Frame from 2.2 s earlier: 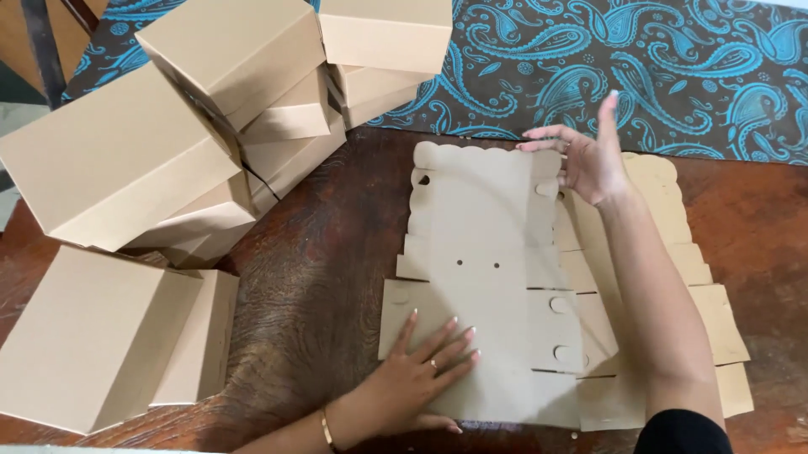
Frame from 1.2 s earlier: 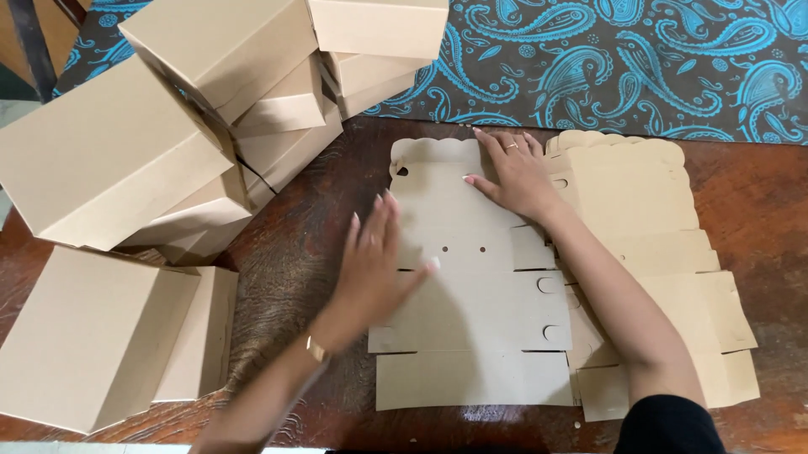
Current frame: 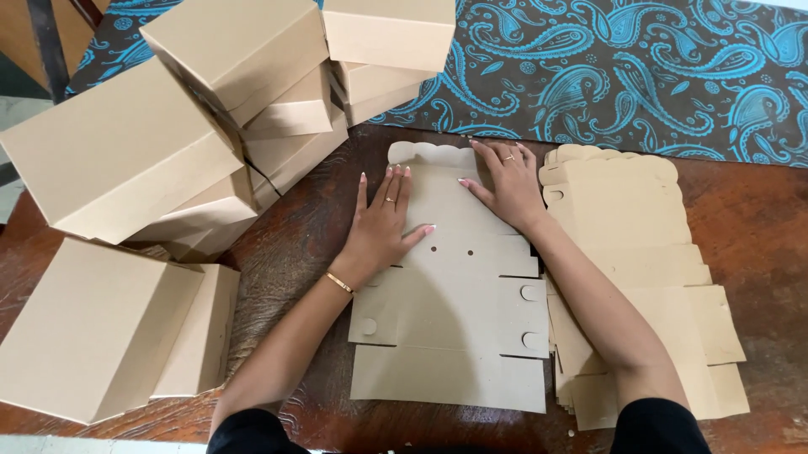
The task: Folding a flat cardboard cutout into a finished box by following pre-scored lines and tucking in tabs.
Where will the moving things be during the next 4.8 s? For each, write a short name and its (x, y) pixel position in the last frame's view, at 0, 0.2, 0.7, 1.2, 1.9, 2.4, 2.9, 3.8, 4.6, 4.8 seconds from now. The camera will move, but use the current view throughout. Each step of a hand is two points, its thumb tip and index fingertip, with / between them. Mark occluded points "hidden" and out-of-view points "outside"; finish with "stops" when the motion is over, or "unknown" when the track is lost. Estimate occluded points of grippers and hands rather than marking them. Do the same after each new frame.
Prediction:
scalloped cardboard box cutout: (451, 275) (450, 277) (449, 282) (452, 285) (452, 289) (451, 273) (453, 272) (442, 212) (439, 206) (439, 204)
left hand: (432, 228)/(410, 174) (433, 229)/(409, 175) (430, 224)/(414, 179) (440, 187)/(437, 163) (422, 157)/(428, 131) (416, 177)/(411, 158) (419, 164)/(409, 166) (492, 284)/(485, 222) (483, 266)/(477, 254) (475, 249)/(481, 243)
right hand: (465, 183)/(474, 144) (468, 184)/(474, 151) (464, 184)/(462, 177) (467, 192)/(469, 161) (463, 191)/(471, 154) (476, 186)/(491, 160) (478, 184)/(503, 162) (456, 199)/(465, 188) (479, 212)/(469, 168) (481, 201)/(473, 170)

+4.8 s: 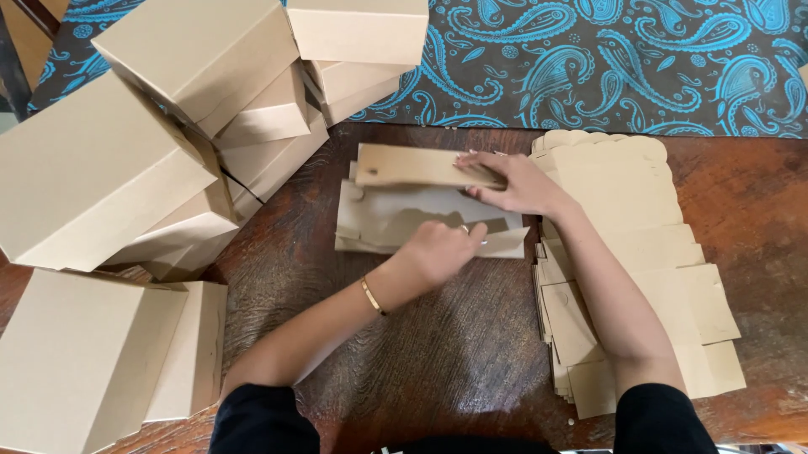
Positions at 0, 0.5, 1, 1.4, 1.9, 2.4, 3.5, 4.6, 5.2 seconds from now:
scalloped cardboard box cutout: (427, 202) (423, 197) (426, 188) (432, 205) (429, 214) (428, 235) (408, 251) (433, 249) (441, 251)
left hand: (466, 245)/(471, 238) (470, 227)/(472, 226) (494, 276)/(490, 221) (470, 283)/(494, 259) (510, 309)/(516, 293) (441, 233)/(430, 176) (416, 175)/(444, 194) (398, 167)/(357, 118) (407, 178)/(367, 134)
right hand: (468, 196)/(458, 165) (480, 158)/(473, 150) (487, 171)/(478, 162) (493, 252)/(467, 227) (469, 288)/(448, 210) (444, 217)/(454, 178) (493, 161)/(507, 142) (488, 168)/(503, 157) (480, 166)/(508, 137)

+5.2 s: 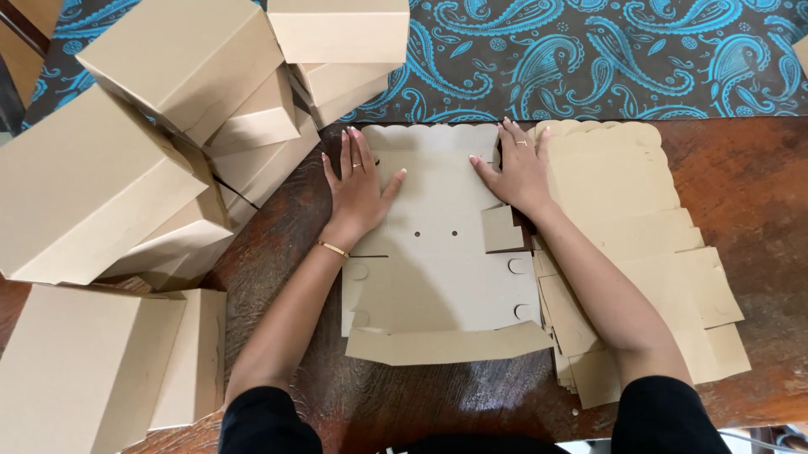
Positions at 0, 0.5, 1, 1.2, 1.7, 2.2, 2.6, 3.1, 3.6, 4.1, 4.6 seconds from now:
left hand: (401, 174)/(358, 133) (383, 168)/(357, 128) (385, 171)/(361, 140) (384, 171)/(363, 136) (385, 170)/(361, 129) (387, 171)/(354, 120) (390, 176)/(389, 141) unknown
right hand: (473, 159)/(500, 128) (469, 160)/(495, 126) (469, 168)/(458, 139) (465, 170)/(456, 142) (457, 175)/(455, 137) (458, 175)/(456, 137) (458, 176)/(456, 138) (504, 137)/(510, 150) (477, 169)/(473, 124) (458, 178)/(455, 143) (458, 171)/(448, 145)

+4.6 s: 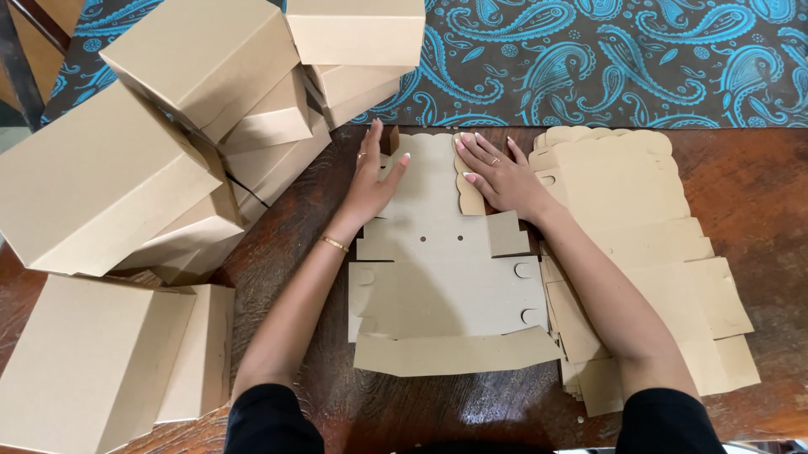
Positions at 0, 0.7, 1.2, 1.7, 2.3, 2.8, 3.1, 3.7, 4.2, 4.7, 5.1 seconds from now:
scalloped cardboard box cutout: (443, 253) (443, 254) (442, 250) (442, 252) (443, 251) (443, 252) (443, 253) (442, 251) (437, 251) (446, 222) (439, 210)
left hand: (408, 159)/(382, 121) (452, 205)/(411, 146) (450, 204)/(412, 148) unknown
right hand: (466, 175)/(456, 149) (466, 177)/(456, 150) (494, 201)/(476, 156) (479, 247)/(471, 164) (469, 246)/(476, 170) unknown

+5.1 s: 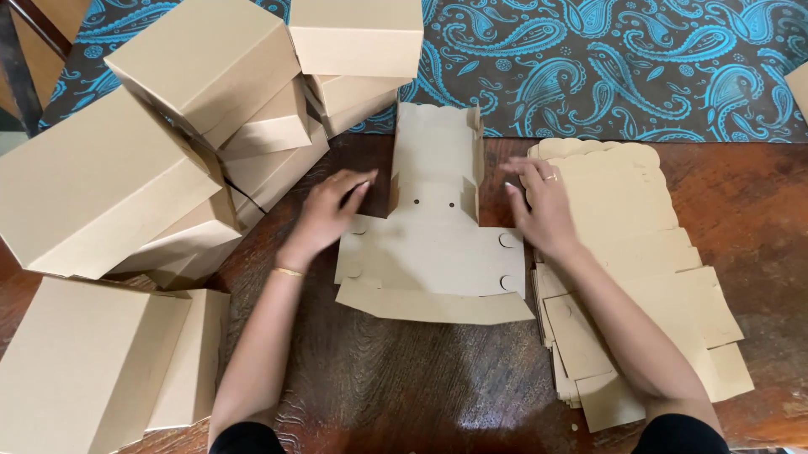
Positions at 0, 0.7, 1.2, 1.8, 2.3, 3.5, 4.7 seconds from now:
left hand: (368, 193)/(374, 169) (383, 240)/(391, 174) (423, 230)/(414, 186) (407, 225)/(401, 204) (427, 239)/(422, 205) (423, 314)/(428, 268) (411, 285)/(412, 274)
right hand: (508, 190)/(506, 169) (495, 221)/(487, 179) (474, 221)/(464, 193) (474, 220)/(465, 192) (474, 220)/(465, 191) (479, 304)/(470, 240) (485, 275)/(484, 262)

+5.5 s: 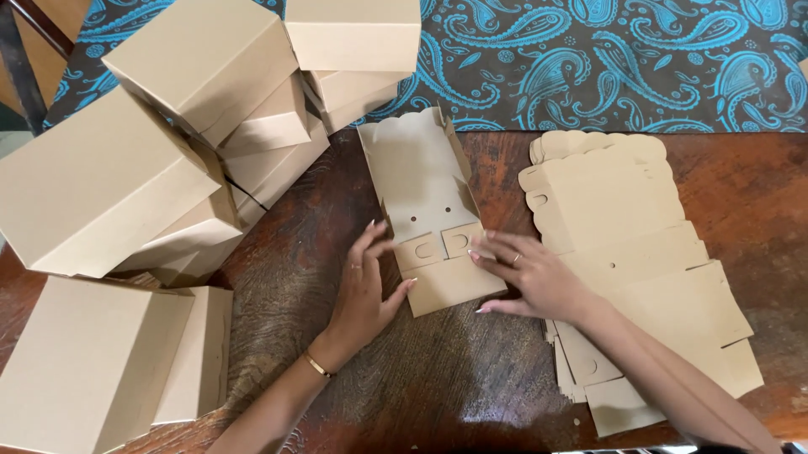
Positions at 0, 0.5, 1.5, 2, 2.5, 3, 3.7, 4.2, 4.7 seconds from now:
scalloped cardboard box cutout: (431, 214) (428, 217) (420, 219) (419, 221) (416, 221) (416, 215) (421, 216) (422, 221) (413, 256)
left hand: (410, 280)/(400, 249) (425, 333)/(418, 253) (394, 253)/(380, 249) (393, 256)/(350, 203) (394, 254)/(372, 213) (389, 254)/(367, 206) (388, 260)/(361, 210) (367, 243)/(363, 206) (397, 286)/(356, 200)
right hand: (474, 307)/(476, 262) (479, 337)/(467, 260) (457, 236)/(473, 249) (451, 239)/(483, 208) (452, 240)/(463, 202) (455, 241)/(464, 192) (498, 235)/(485, 193) (483, 221)/(480, 185) (450, 288)/(462, 193)

